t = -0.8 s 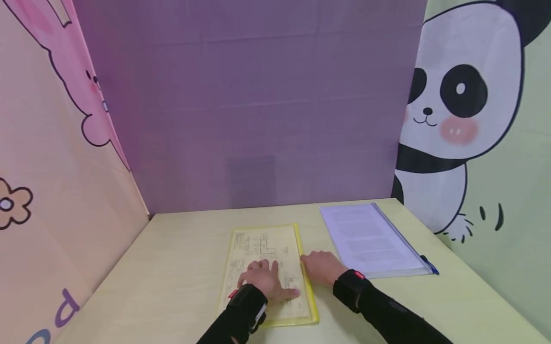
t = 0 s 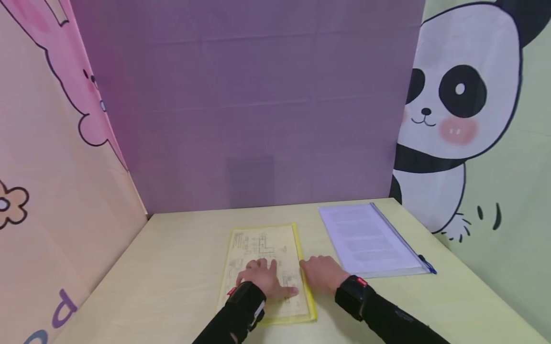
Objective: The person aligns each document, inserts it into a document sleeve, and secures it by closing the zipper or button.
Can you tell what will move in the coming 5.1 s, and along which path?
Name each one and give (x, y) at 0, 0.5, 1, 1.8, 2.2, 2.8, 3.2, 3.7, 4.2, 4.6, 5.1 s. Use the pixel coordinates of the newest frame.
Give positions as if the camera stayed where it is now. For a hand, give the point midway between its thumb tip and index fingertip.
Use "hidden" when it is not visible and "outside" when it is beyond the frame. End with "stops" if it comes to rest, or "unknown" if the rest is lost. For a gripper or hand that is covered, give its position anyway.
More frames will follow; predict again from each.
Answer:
yellow zip document sleeve with papers: (264, 269) (263, 261) (263, 256) (261, 250) stops
right hand: (308, 275) (304, 264) (303, 258) (300, 251) (301, 253) (303, 259) (303, 261) (305, 267) (306, 271) (307, 275) (308, 280)

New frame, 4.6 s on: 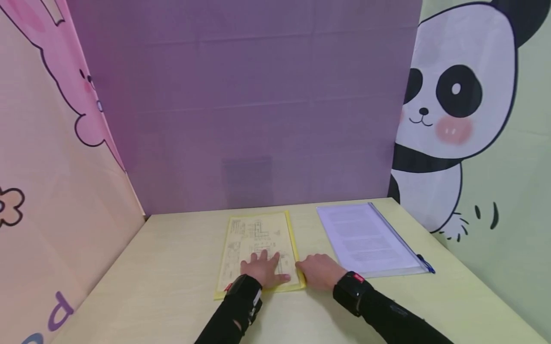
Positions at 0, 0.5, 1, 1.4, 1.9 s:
right hand: (306, 275) (306, 280) (307, 284) (308, 287) (309, 289)

